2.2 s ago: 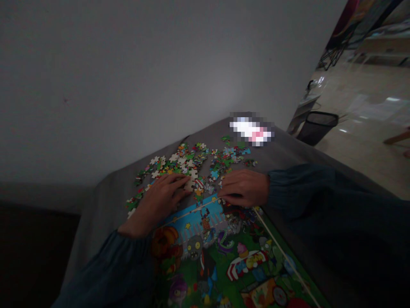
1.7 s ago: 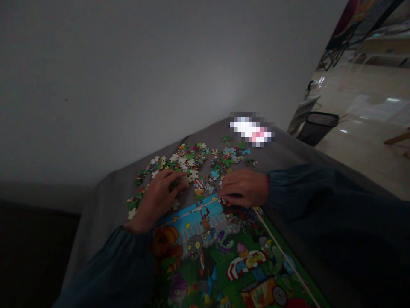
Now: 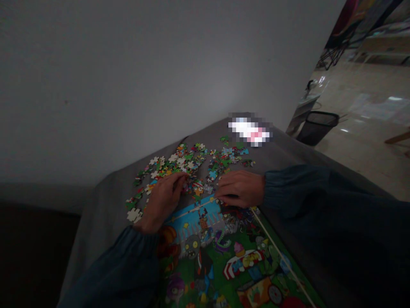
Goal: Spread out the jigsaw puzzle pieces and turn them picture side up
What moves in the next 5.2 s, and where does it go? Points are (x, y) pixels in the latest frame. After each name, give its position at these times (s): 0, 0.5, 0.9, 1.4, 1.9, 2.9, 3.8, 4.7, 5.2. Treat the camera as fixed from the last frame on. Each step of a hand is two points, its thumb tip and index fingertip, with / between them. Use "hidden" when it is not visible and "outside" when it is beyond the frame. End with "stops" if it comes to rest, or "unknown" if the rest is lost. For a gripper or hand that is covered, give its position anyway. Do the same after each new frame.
left hand: (184, 178)/(187, 176) (179, 180)/(180, 171) (177, 191)/(178, 182) (175, 188)/(177, 182) (177, 184)/(178, 185) (163, 213)/(164, 208) (152, 220)/(171, 207) (135, 212)/(146, 211) (150, 207)/(155, 196)
right hand: (220, 199)/(215, 199) (220, 199)/(216, 199) (220, 199)/(217, 199) (220, 199)/(217, 199) (220, 199)/(216, 199) (220, 199)/(216, 198) (220, 199)/(215, 197) (181, 185)/(175, 179) (197, 176)/(195, 174)

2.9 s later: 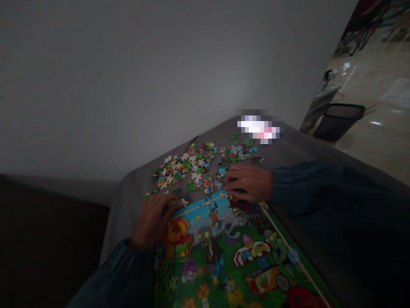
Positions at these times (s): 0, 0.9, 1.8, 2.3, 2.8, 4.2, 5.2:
left hand: (177, 205)/(178, 201) (168, 211)/(184, 201) (154, 204)/(163, 203) (166, 199)/(170, 191) (166, 197)/(165, 198) (151, 199)/(155, 194) (157, 214)/(163, 206)
right hand: (229, 194)/(225, 193) (229, 193)/(224, 192) (193, 181)/(187, 175) (207, 172)/(205, 171) (204, 164)/(199, 163) (228, 193)/(227, 194) (228, 193)/(228, 195)

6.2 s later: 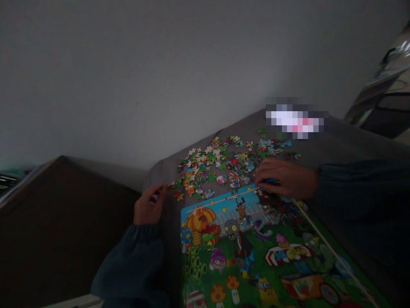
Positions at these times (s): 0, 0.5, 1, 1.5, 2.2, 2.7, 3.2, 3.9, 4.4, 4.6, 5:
left hand: (166, 190)/(166, 184) (169, 185)/(170, 180) (191, 171)/(193, 165) (190, 171)/(190, 166) (193, 178)/(188, 174) (187, 168)/(187, 172) (197, 171)/(198, 168) (202, 169)/(202, 166) (210, 170)/(210, 169) (215, 172)/(215, 167) (201, 164)/(201, 155)
right hand: (259, 186)/(257, 189) (258, 186)/(256, 189) (258, 185)/(255, 188) (258, 185)/(256, 188) (258, 185)/(256, 188) (259, 185)/(256, 188) (259, 185)/(256, 188) (262, 195)/(257, 195) (264, 201)/(263, 200) stops

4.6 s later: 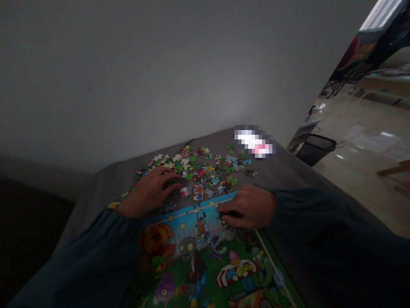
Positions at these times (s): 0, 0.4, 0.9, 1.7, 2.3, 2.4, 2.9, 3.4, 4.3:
left hand: (179, 185)/(180, 179) (165, 174)/(167, 164) (169, 176)/(174, 170) (166, 172)/(167, 169) (162, 173)/(163, 173) (165, 173)/(166, 170) (166, 170)/(166, 169) (174, 173)/(173, 175) (182, 175)/(184, 172)

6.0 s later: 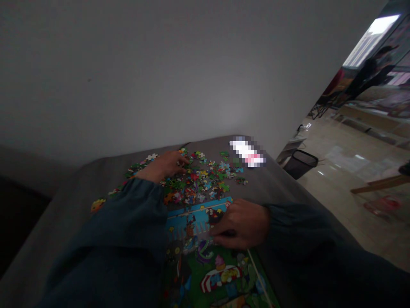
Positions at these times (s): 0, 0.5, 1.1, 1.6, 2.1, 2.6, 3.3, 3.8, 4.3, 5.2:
left hand: (184, 172)/(188, 164) (179, 173)/(184, 167) (186, 171)/(188, 167) (186, 170)/(182, 169) (202, 162)/(197, 164) (204, 155)/(202, 153) (194, 150)/(191, 148) (180, 158)/(174, 154) unknown
right hand: (217, 240)/(217, 241) (218, 241)/(209, 236) (218, 227)/(214, 225) (218, 225)/(213, 223) (221, 186)/(218, 189) (222, 183)/(219, 185) (221, 184)/(218, 188) stops

